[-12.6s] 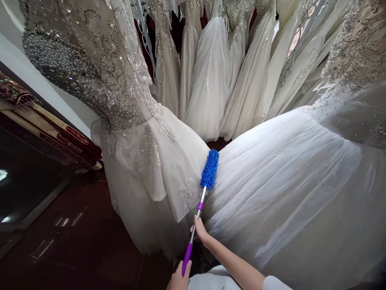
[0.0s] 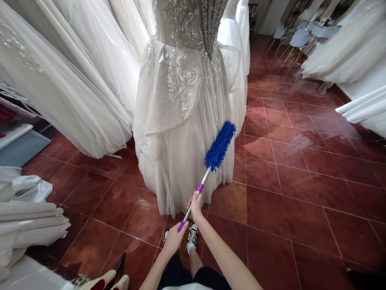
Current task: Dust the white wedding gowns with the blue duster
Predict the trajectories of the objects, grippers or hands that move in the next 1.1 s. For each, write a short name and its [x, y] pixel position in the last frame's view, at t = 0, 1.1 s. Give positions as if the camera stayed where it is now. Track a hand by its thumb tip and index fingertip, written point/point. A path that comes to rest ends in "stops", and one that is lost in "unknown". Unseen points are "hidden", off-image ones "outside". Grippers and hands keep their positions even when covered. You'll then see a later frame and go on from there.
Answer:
blue duster with purple handle: [206, 176] [208, 207]
left hand: [188, 222]/[187, 232] [184, 243]/[183, 252]

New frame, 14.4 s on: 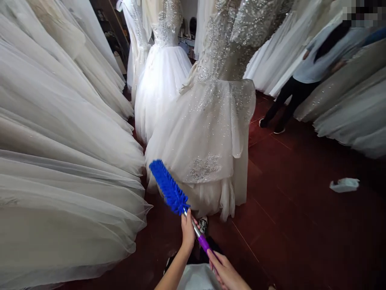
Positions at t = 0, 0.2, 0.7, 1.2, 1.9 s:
blue duster with purple handle: [184, 209] [196, 165] [193, 185] [178, 148] [159, 161]
left hand: [190, 208]/[192, 216] [201, 162]/[202, 170] [197, 180]/[198, 186] [181, 143]/[183, 149] [163, 158]/[164, 163]
right hand: [207, 246]/[209, 264] [215, 204]/[212, 213] [211, 203]/[211, 214] [189, 177]/[186, 184] [168, 178]/[169, 173]

